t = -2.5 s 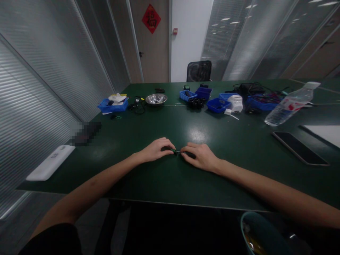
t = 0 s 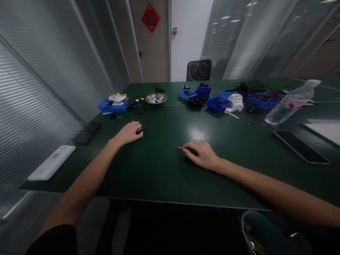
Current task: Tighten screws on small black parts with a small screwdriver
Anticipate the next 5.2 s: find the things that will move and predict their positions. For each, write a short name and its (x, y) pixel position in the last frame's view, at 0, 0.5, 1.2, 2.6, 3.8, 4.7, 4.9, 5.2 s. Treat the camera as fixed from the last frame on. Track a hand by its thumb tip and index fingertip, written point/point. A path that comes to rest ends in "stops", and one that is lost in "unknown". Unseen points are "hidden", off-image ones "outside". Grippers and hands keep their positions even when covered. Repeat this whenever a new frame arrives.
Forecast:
small black part: (139, 131) (111, 125) (112, 126) hidden hidden hidden hidden hidden
left hand: (143, 134)/(139, 134) (116, 126)/(111, 127) (118, 125)/(115, 127) (109, 124)/(108, 124) (109, 124)/(108, 124) (113, 124)/(111, 124) (114, 124)/(111, 124) (131, 126)/(130, 125)

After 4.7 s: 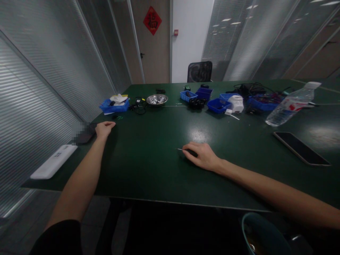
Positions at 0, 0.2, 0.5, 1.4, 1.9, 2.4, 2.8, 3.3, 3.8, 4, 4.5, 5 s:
small black part: hidden hidden hidden (170, 150) (170, 151) (171, 153) (171, 154) (171, 156) (138, 126) (119, 124) (113, 125) (113, 125)
left hand: (115, 124)/(113, 124) (115, 125)/(112, 124) (132, 126)/(131, 125) (173, 156)/(176, 153) (174, 156)/(177, 153) (175, 159)/(179, 156) (174, 160)/(181, 152) (173, 161)/(183, 150) (139, 129)/(139, 123) (121, 126)/(119, 122) (110, 124)/(108, 120) (108, 120)/(107, 116)

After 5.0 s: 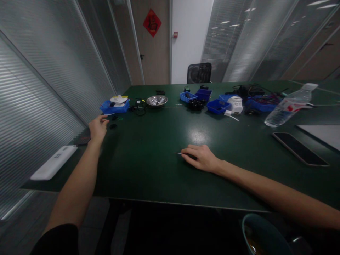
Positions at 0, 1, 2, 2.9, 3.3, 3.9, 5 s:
small black part: (113, 127) (113, 127) (111, 125) hidden hidden hidden (169, 153)
left hand: (108, 121)/(108, 117) (111, 122)/(111, 120) (114, 123)/(113, 121) (114, 126)/(112, 124) (114, 125)/(112, 124) (115, 126)/(113, 125) (173, 159)/(176, 156)

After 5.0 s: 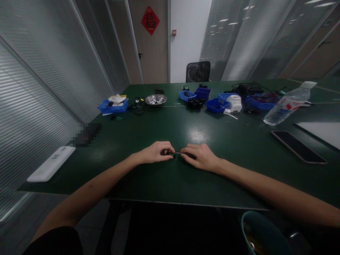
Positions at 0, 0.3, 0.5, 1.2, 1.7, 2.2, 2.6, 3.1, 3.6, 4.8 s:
small screwdriver: (184, 154) (184, 155) (184, 156) (182, 157) (182, 158) (183, 158) (185, 152) (184, 151) (188, 145) (187, 148)
small black part: (168, 152) (167, 154) (168, 154) (170, 154) (170, 155) (170, 155) (171, 155) (171, 155) (173, 154) (109, 127)
left hand: (173, 159)/(175, 155) (172, 159)/(174, 156) (172, 159)/(175, 156) (175, 161)/(177, 157) (176, 162)/(174, 157) (176, 162)/(173, 157) (175, 162)/(173, 157) (175, 162)/(174, 157) (176, 160)/(177, 156) (112, 127)/(107, 127)
right hand: (184, 156)/(181, 154) (184, 158)/(182, 156) (184, 158)/(181, 157) (183, 160)/(180, 158) (182, 161)/(179, 158) (183, 160)/(180, 159) (183, 155)/(181, 153) (183, 154)/(181, 152) (186, 147)/(184, 146) (186, 150)/(183, 149)

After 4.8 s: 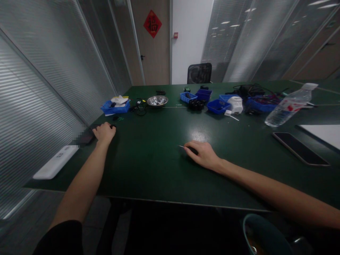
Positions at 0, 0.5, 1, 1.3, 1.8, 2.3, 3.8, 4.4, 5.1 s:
left hand: (114, 127)/(110, 127) (109, 130)/(108, 127) (108, 123)/(110, 121) (109, 121)/(112, 120) (110, 123)/(112, 120) (113, 123)/(114, 121) (113, 126)/(113, 124) (113, 126)/(115, 124) (114, 126)/(116, 124)

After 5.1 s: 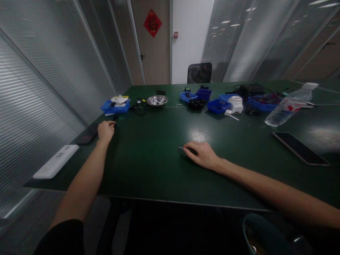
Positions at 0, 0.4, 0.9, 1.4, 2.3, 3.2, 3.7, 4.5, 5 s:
left hand: (114, 126)/(116, 124) (115, 126)/(114, 124) (115, 126)/(115, 125) (118, 126)/(117, 125) (173, 153)/(176, 143) (174, 154)/(176, 152) (175, 155)/(176, 152) (177, 159)/(179, 155) (170, 156)/(174, 155)

